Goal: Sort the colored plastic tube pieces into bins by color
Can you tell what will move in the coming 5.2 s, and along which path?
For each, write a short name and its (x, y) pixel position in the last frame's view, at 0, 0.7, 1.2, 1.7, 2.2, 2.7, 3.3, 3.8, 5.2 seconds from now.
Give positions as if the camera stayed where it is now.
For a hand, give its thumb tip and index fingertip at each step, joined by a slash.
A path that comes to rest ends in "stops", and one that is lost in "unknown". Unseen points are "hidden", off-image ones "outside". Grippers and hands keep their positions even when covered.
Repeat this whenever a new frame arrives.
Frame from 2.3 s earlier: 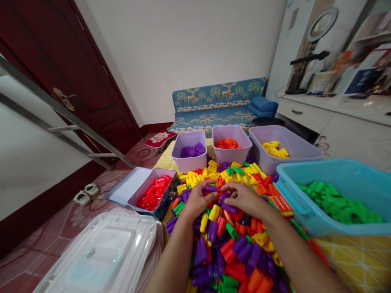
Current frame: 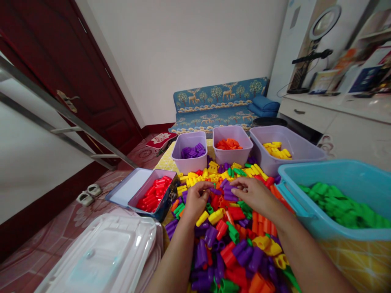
purple tube piece: (205, 191) (197, 163) hidden hidden hidden hidden hidden hidden hidden
purple tube piece: (229, 190) (225, 191) (227, 191) (228, 188) (227, 188) (228, 181) (231, 178) hidden hidden
purple tube piece: hidden hidden hidden hidden hidden (216, 189) (214, 191) (213, 198) (214, 195)
left hand: (208, 194)/(214, 186) (197, 166)/(195, 157) (205, 184)/(210, 178) (200, 205)/(210, 193) (209, 192)/(215, 185) (217, 196)/(219, 184) (219, 193)/(218, 194) (210, 183)/(212, 186) (211, 184)/(214, 184)
right hand: (233, 190)/(229, 187) (228, 192)/(223, 184) (231, 189)/(229, 190) (234, 196)/(221, 180) (227, 193)/(221, 182) (227, 182)/(226, 186) (231, 183)/(230, 180) (234, 194)/(224, 180) (248, 168)/(251, 160)

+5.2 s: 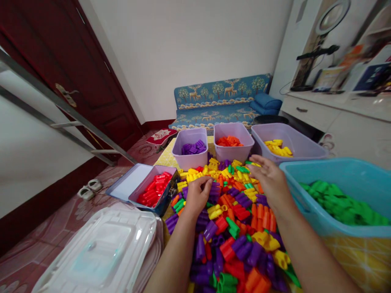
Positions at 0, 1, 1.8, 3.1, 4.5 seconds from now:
purple tube piece: hidden hidden hidden (226, 187) (215, 192)
left hand: (212, 180)/(215, 181) (217, 185)/(217, 182) (208, 178)/(209, 178) (214, 187)/(215, 180) (221, 196)/(220, 189)
right hand: (249, 165)/(252, 157) (231, 181)/(225, 174) (235, 181)/(231, 175) (222, 193)/(216, 178) (231, 180)/(229, 177)

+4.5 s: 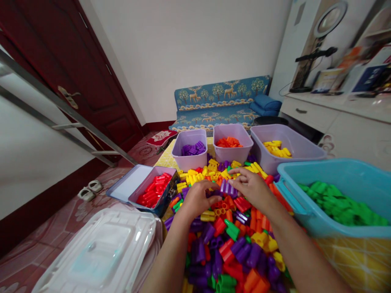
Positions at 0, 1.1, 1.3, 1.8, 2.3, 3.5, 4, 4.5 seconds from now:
purple tube piece: (214, 193) (189, 147) hidden hidden hidden hidden hidden hidden
yellow tube piece: hidden hidden hidden hidden (237, 185) (228, 183) (229, 190) hidden
left hand: (220, 196)/(219, 190) (196, 146)/(186, 135) (208, 166)/(208, 161) (222, 195)/(214, 179) (223, 196)/(213, 180) (225, 193)/(223, 178) (220, 187)/(219, 194) (218, 187)/(217, 180)
right hand: (230, 181)/(227, 177) (225, 186)/(223, 182) (232, 181)/(231, 176) (227, 194)/(224, 177) (230, 190)/(236, 179) (225, 191)/(223, 182) (233, 191)/(226, 183) (248, 164)/(251, 156)

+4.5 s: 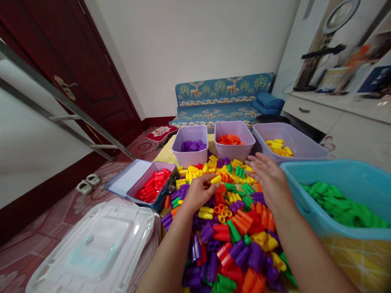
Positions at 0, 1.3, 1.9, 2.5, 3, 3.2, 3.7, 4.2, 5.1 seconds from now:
joined yellow tube pieces: hidden hidden (222, 176) (227, 177) (223, 179) (222, 179) (221, 180) (222, 183) (281, 128)
left hand: (218, 184)/(217, 177) (214, 185)/(210, 188) (219, 185)/(220, 174) (218, 183)/(220, 177) (222, 184)/(220, 173) (222, 185)/(219, 174) (221, 185)/(218, 174) (222, 185)/(220, 182) (216, 181)/(217, 179)
right hand: (250, 162)/(253, 154) (228, 195)/(221, 184) (222, 186)/(221, 170) (229, 178)/(232, 181) (227, 184)/(223, 175) (226, 182)/(223, 176) (224, 182)/(221, 177) (225, 181)/(222, 178) (268, 156)/(272, 146)

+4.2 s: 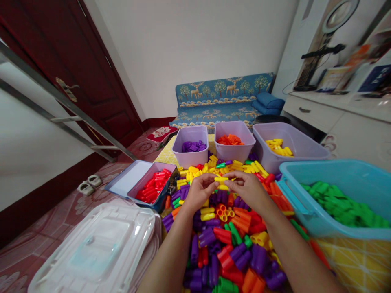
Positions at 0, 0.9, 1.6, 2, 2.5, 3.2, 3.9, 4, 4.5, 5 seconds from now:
joined yellow tube pieces: (222, 183) (280, 128) hidden hidden hidden hidden hidden hidden hidden hidden
purple tube piece: hidden hidden hidden hidden hidden (214, 175) (211, 177) (206, 185) hidden hidden
purple tube piece: hidden hidden hidden hidden hidden (222, 181) (226, 176) (226, 179) (226, 183) (226, 189)
left hand: (223, 185)/(220, 182) (216, 181)/(218, 180) (213, 188)/(212, 175) (207, 189)/(207, 174) (218, 202)/(220, 179) (214, 183)/(218, 172) (213, 182)/(216, 180) (212, 190)/(217, 187) (205, 166)/(185, 148) (226, 200)/(227, 198)
right hand: (225, 182)/(223, 178) (268, 156)/(272, 146) (224, 191)/(220, 176) (238, 192)/(237, 181) (226, 203)/(220, 180) (224, 186)/(220, 169) (225, 180)/(226, 172) (226, 182)/(225, 174) (227, 184)/(224, 176) (224, 189)/(223, 184)

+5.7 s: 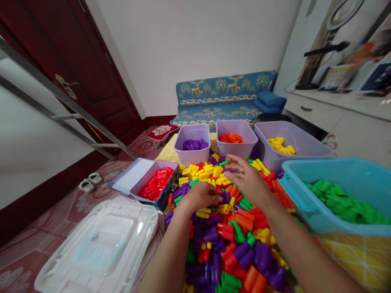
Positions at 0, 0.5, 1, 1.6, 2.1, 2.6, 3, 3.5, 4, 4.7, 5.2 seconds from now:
pile of mixed-color tube pieces: (232, 224) (232, 224) (238, 218) (229, 200) (229, 203) (229, 202) (226, 202) (226, 201) (226, 205) stops
left hand: (220, 199)/(220, 201) (227, 196)/(227, 186) outside/(221, 252) (213, 188)/(209, 161) outside/(192, 244) (212, 284)/(194, 235) (226, 273)/(216, 227) (226, 232)/(228, 201) (213, 186)/(218, 182) (219, 189)/(218, 190) (217, 190)/(217, 191)
right hand: (225, 172)/(226, 155) (252, 208)/(250, 187) unknown

